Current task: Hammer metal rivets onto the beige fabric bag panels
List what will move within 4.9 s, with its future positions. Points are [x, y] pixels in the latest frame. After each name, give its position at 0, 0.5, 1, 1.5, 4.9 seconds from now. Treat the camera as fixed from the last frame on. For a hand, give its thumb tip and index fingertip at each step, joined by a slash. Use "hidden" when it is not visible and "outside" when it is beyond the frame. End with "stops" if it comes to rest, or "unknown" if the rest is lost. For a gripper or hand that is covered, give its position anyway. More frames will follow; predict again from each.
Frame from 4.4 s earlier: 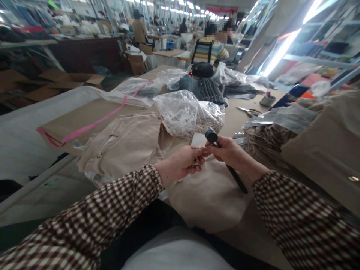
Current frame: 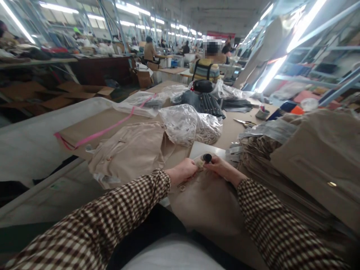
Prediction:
black-handled mallet: [210, 161] [207, 164] [205, 161] [211, 164] [284, 192]
beige zippered bag panel: [205, 199] [205, 176] [204, 194] [207, 202] [136, 151]
beige zippered bag panel: [321, 161] [321, 161] [321, 161] [321, 161] [224, 192]
right hand: [204, 165]/[207, 169] [204, 168]/[202, 170] [204, 165]/[202, 165] [210, 167]/[209, 169] [259, 157]/[259, 164]

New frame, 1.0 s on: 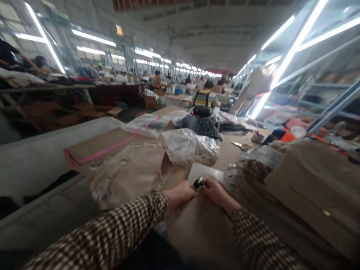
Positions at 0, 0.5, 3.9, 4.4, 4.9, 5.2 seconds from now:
black-handled mallet: [202, 185] [208, 189] [276, 221] [230, 215] [224, 214] [230, 215]
beige zippered bag panel: [201, 224] [204, 232] [136, 172] stops
beige zippered bag panel: [318, 187] [318, 187] [218, 219] [205, 236] stops
right hand: [201, 189]/[200, 190] [207, 191]/[206, 193] [251, 183]/[252, 191] [214, 193]/[210, 192] [206, 196]/[209, 201] [212, 197]/[215, 204]

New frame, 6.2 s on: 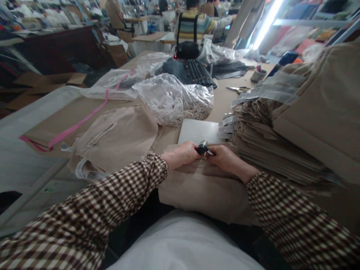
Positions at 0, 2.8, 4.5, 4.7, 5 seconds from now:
black-handled mallet: [210, 153] outside [246, 142] [198, 154] [210, 153]
beige zippered bag panel: [202, 187] [122, 137] [110, 146] stops
beige zippered bag panel: [323, 105] [346, 117] [240, 167] [198, 179] [193, 181]
left hand: [212, 156]/[202, 160] [140, 139]/[138, 142] [180, 154]/[178, 159] [169, 147]/[168, 152] [159, 130]/[165, 139]
right hand: [208, 157]/[207, 159] [318, 101]/[303, 107] [202, 142]/[212, 146] [173, 149]/[179, 156] [181, 142]/[180, 142]

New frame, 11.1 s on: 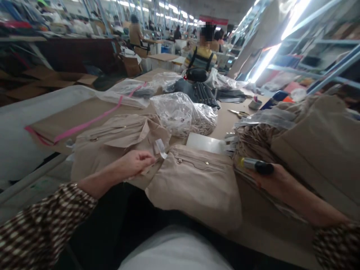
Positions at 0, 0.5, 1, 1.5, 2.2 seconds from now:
black-handled mallet: [267, 177] [229, 171] [235, 167] [216, 159] [216, 160]
beige zippered bag panel: [197, 187] [197, 187] [197, 187] [203, 192] [203, 192]
left hand: [160, 163]/[156, 166] [198, 135]/[213, 149] [219, 153]/[214, 165] [206, 159]/[204, 163] [204, 161]/[203, 164]
right hand: [245, 171]/[254, 181] [205, 167]/[207, 169] [213, 161]/[217, 163] [208, 161]/[212, 165] [207, 161]/[209, 162]

